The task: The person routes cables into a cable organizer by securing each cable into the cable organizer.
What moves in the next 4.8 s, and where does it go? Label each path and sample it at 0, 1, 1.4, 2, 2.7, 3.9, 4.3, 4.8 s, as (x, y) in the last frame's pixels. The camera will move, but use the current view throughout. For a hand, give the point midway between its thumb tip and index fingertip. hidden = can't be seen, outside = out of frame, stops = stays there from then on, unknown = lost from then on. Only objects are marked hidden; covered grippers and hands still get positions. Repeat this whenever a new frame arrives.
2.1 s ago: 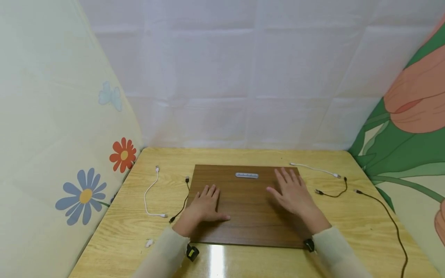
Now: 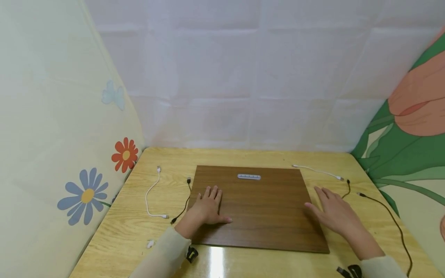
long black USB cable: (410, 259) (410, 259) (410, 259) (410, 259) (410, 259) (414, 264) (407, 262) (399, 259)
right hand: (314, 196) (325, 218) (329, 231) (336, 251) (342, 265) (347, 272) (339, 263) (334, 247)

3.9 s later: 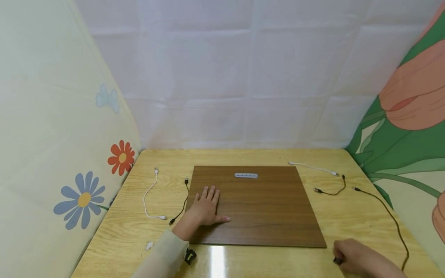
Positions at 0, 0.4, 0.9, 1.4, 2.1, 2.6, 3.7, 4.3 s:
long black USB cable: (407, 255) (401, 253) (394, 250) (386, 246) (345, 250) (335, 242) (325, 235) (322, 233)
right hand: (345, 266) (337, 257) (331, 242) (322, 239) (307, 228) (295, 222) (281, 211) (278, 206)

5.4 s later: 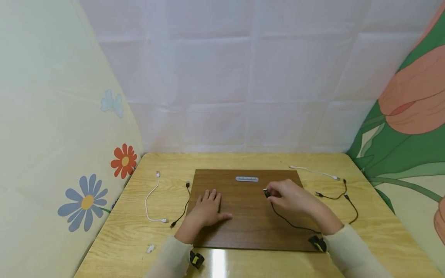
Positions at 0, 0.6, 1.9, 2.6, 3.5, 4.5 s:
long black USB cable: (314, 230) (306, 227) (291, 219) (285, 224) (285, 235) (283, 230)
left hand: (228, 206) (248, 209) (272, 212) (270, 214) (267, 215) (266, 212)
right hand: (270, 199) (263, 193) (255, 184) (259, 179) stops

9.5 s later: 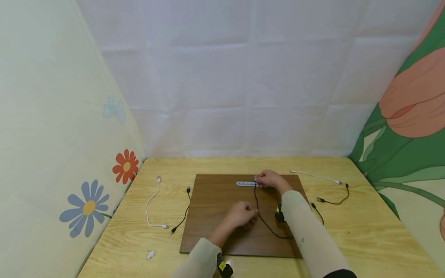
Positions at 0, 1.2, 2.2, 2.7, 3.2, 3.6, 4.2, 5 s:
left hand: (259, 217) (228, 205) stops
right hand: (260, 183) (260, 182) (266, 180) (292, 177) (308, 179) (317, 184) (323, 195) (325, 203)

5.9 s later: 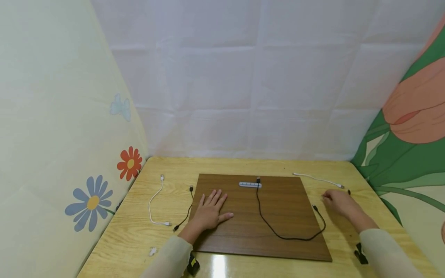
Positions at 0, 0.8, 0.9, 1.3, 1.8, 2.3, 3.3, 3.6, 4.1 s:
short black USB cable: (349, 193) (334, 182) (342, 193) (332, 191) (323, 184) (312, 180) (310, 181) (305, 181) (295, 183)
right hand: (329, 199) (339, 185) (339, 182) (334, 172) (325, 166) (313, 161) (298, 160) (294, 161) (285, 161)

